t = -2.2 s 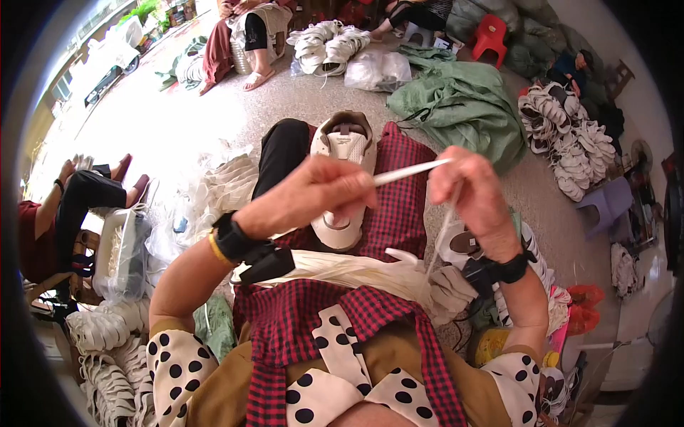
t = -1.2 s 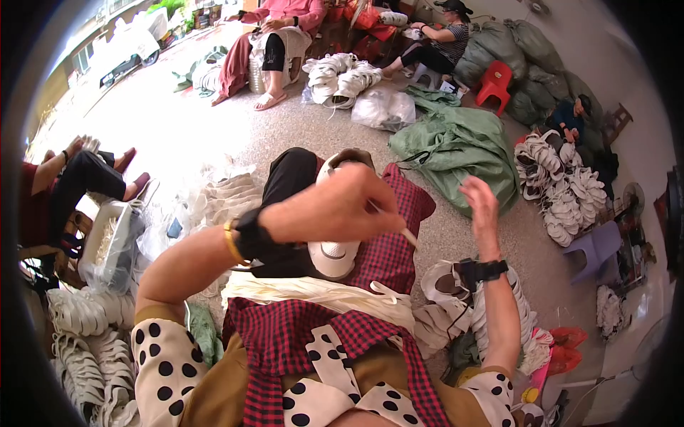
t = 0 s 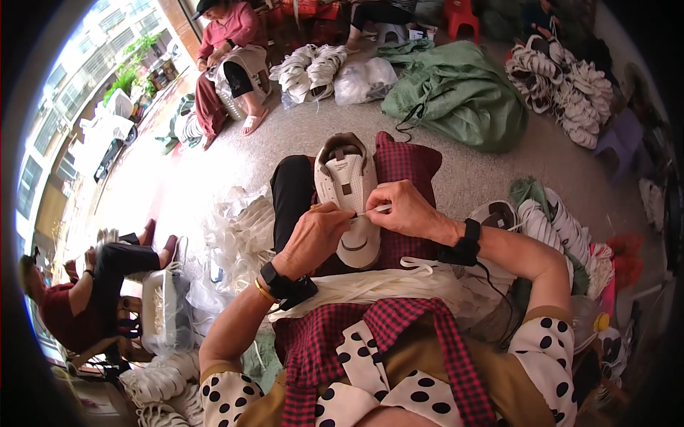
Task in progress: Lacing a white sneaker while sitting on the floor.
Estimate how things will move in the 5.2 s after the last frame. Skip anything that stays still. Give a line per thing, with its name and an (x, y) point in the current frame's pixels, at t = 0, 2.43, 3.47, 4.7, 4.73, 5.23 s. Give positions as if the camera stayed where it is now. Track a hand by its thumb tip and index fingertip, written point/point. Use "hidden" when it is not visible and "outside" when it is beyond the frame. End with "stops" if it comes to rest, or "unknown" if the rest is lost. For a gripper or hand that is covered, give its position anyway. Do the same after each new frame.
white shoelace: (369, 212) (346, 215) (343, 223) (354, 214) stops
left hand: (345, 227)/(352, 214) (156, 217)/(155, 215) (120, 274)/(121, 269) (320, 214)/(324, 209) (317, 213)/(322, 208) (324, 219)/(327, 214)
right hand: (373, 212)/(372, 208) (388, 213)/(390, 206) (585, 170)/(584, 169) (378, 209)/(378, 209) (377, 209)/(377, 209) (369, 207)/(367, 206)

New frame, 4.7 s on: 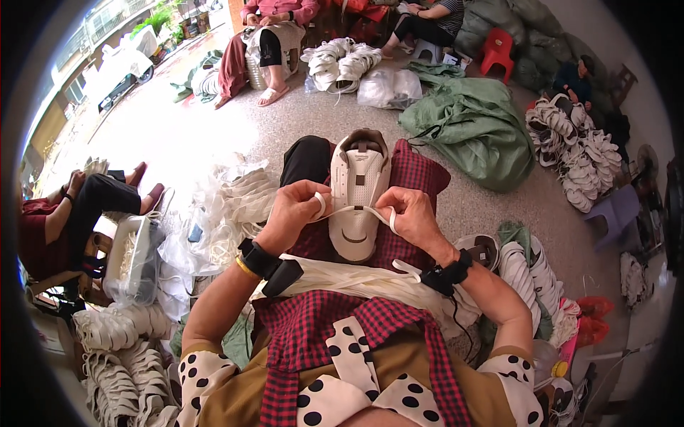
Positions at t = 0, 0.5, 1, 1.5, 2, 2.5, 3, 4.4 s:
white shoelace: (358, 208) (355, 208) (355, 208) (356, 208) (357, 205) (365, 205) (374, 207) (360, 208)
left hand: (324, 198)/(329, 194) (326, 205)/(330, 202) (336, 204)/(337, 202) (331, 205)/(345, 201) (332, 197)/(339, 199) (347, 197)/(345, 195) (358, 197)/(350, 196) (368, 179)/(361, 178)
right hand: (381, 210)/(381, 211) (373, 206)/(372, 205) (376, 208)/(374, 201) (373, 206)/(371, 198) (385, 204)/(373, 203) (378, 198)/(381, 195) (376, 157)/(386, 155) (379, 185)/(369, 170)

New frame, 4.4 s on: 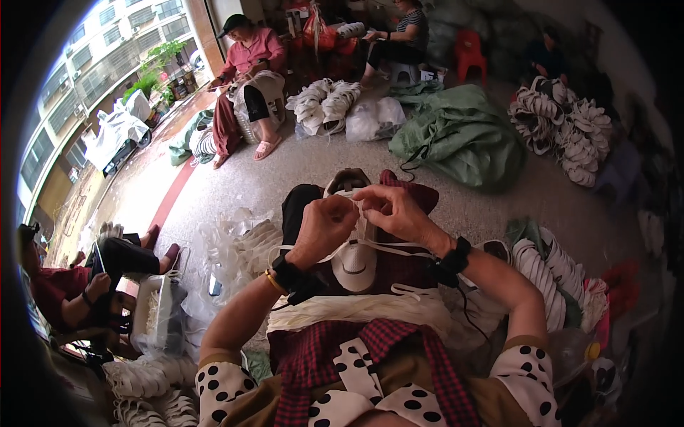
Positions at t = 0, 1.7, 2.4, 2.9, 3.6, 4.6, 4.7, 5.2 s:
white shoelace: (355, 241) (334, 233) (338, 239) (351, 235) (353, 239) stops
left hand: (357, 213)/(351, 213) outside outside/(223, 1) outside (333, 256)/(332, 242) (325, 253)/(326, 242) (325, 251)/(325, 238) (344, 256)/(331, 253)
right hand: (367, 217)/(356, 204) (359, 214)/(352, 215) (376, 250)/(377, 243) (393, 208)/(387, 195) (334, 175)/(340, 186) stops

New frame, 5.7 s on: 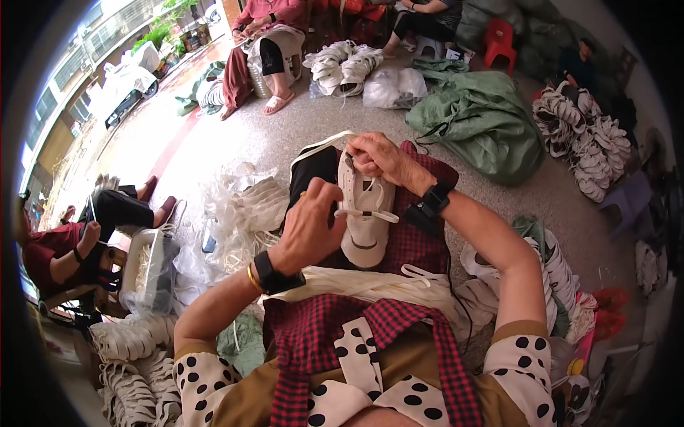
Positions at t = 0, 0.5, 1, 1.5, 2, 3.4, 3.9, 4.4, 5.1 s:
white shoelace: (367, 210) (367, 176) (375, 183) (367, 183) (356, 202) (364, 204) (370, 206) (371, 196) (365, 212)
left hand: (344, 208)/(336, 204) (359, 244)/(362, 237) (352, 212)/(352, 209) (350, 203)/(346, 201) (285, 182)/(293, 212) (220, 185)/(230, 180) (103, 199)/(103, 184) (179, 181)/(175, 157) (331, 198)/(340, 194)
right hand: (352, 138)/(356, 154) (337, 80)/(341, 93) (385, 98)/(380, 122) (384, 75)/(378, 108) (516, 55)/(519, 77) (493, 192)/(489, 189) (611, 201)/(609, 197) (508, 179)/(506, 179) (394, 207)/(397, 206)

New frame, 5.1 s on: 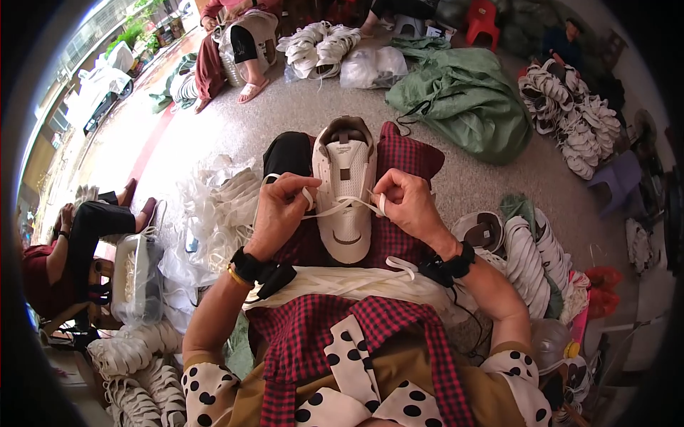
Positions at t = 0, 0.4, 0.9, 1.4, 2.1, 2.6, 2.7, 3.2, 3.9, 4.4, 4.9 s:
white shoelace: (346, 202) (346, 198) (345, 197) (348, 197) (347, 197) (348, 196) (350, 194) (349, 203) (369, 195) (348, 184) (346, 192)
left hand: (309, 190)/(318, 184) (311, 189)/(317, 185) (311, 192)/(314, 189) (319, 189)/(322, 184) (319, 189)/(340, 172) (320, 190)/(329, 190) (320, 188)/(318, 187) (379, 174)/(378, 170) (370, 180)/(368, 180) (186, 148)/(182, 144) (316, 192)/(316, 183)
right hand: (378, 195)/(380, 194) (374, 189)/(380, 187) (371, 189)/(380, 186) (368, 187)/(377, 183) (374, 189)/(370, 168) (384, 184)/(370, 185) (377, 180)/(371, 183) (376, 140)/(369, 156) (359, 176)/(351, 167) (495, 136)/(492, 130) (387, 213)/(383, 206)

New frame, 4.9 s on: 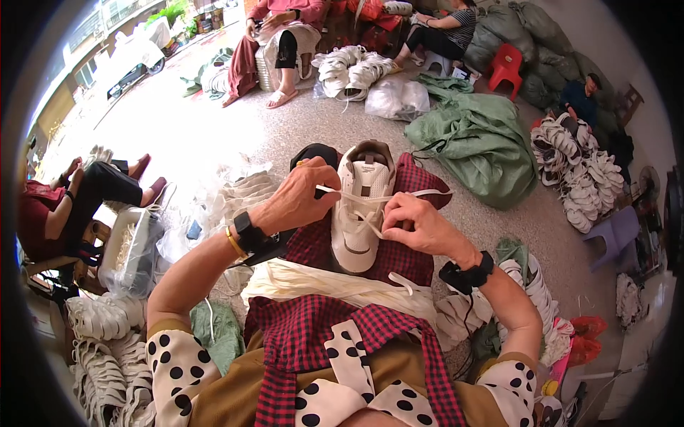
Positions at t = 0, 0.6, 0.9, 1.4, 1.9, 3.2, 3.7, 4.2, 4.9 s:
left hand: (334, 201)/(335, 193) (328, 196)/(327, 187) (337, 201)/(334, 198) (314, 186)/(307, 191) (306, 195)/(312, 177) (329, 199)/(330, 185) (330, 189)/(324, 186) (326, 190)/(323, 175) (90, 106)/(94, 95)
right hand: (394, 231)/(391, 225) (384, 239)/(383, 232) (381, 227)/(376, 221) (396, 199)/(388, 185) (389, 194)/(383, 185) (436, 191)/(439, 168) (403, 192)/(413, 199) (413, 202)/(413, 198) (601, 196)/(599, 188)

